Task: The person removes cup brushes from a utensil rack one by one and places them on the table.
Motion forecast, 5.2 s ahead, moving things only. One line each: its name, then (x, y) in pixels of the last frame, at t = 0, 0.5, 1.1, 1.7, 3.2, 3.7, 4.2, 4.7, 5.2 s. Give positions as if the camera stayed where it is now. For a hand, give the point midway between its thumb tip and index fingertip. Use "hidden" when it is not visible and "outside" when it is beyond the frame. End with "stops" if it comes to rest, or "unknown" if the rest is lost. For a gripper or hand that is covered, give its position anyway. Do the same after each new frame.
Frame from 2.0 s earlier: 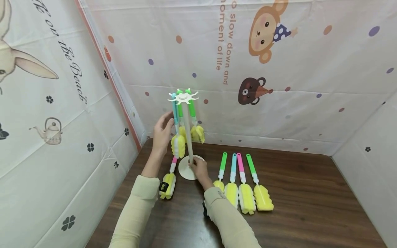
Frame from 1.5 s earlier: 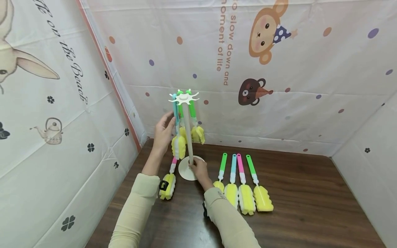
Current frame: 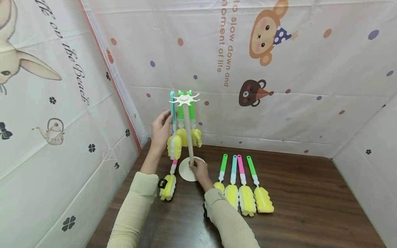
blue-handled sponge cup brush: (174, 127) (170, 124) (166, 124) (163, 130) (156, 156) (159, 163) (161, 167) stops
left hand: (173, 112) (168, 108) (164, 109) (162, 115) (159, 139) (163, 148) (165, 154) (168, 157) (170, 158)

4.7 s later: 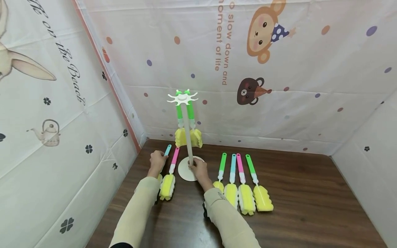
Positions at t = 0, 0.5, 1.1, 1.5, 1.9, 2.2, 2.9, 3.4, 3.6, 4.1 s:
left hand: (166, 157) (169, 158) (169, 158) (168, 152) (171, 124) (175, 111) (179, 108) (178, 105) (177, 103) (175, 102)

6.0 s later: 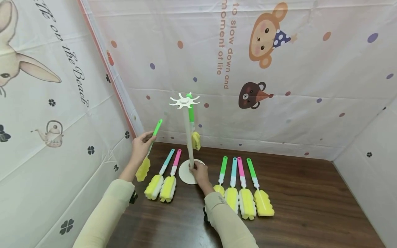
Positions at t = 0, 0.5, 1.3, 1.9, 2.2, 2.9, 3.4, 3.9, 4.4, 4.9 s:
green-handled sponge cup brush: (150, 150) (142, 160) (149, 165) (150, 170) (150, 171) (149, 170) (151, 167) (152, 170) (156, 168) (154, 171)
left hand: (156, 134) (150, 146) (155, 154) (162, 160) (162, 161) (160, 161) (159, 160) (162, 160) (164, 152) (178, 121)

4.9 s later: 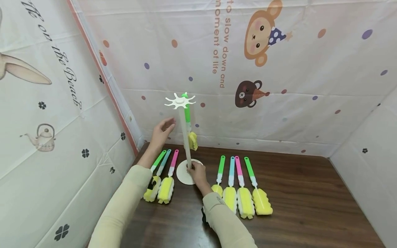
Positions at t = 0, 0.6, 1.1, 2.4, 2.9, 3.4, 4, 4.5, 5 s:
green-handled sponge cup brush: (189, 123) (189, 123) (189, 123) (189, 119) (186, 119) (177, 126) (165, 134) (148, 144) (136, 156)
left hand: (174, 121) (182, 111) (189, 115) (191, 114) (187, 112) (180, 117) (168, 126) (153, 136) (142, 149)

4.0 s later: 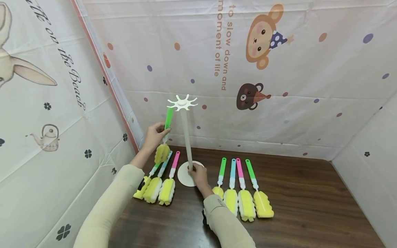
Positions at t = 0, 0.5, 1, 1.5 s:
green-handled sponge cup brush: (166, 136) (150, 146) (138, 157) (134, 165)
left hand: (170, 127) (155, 137) (144, 150) (146, 156)

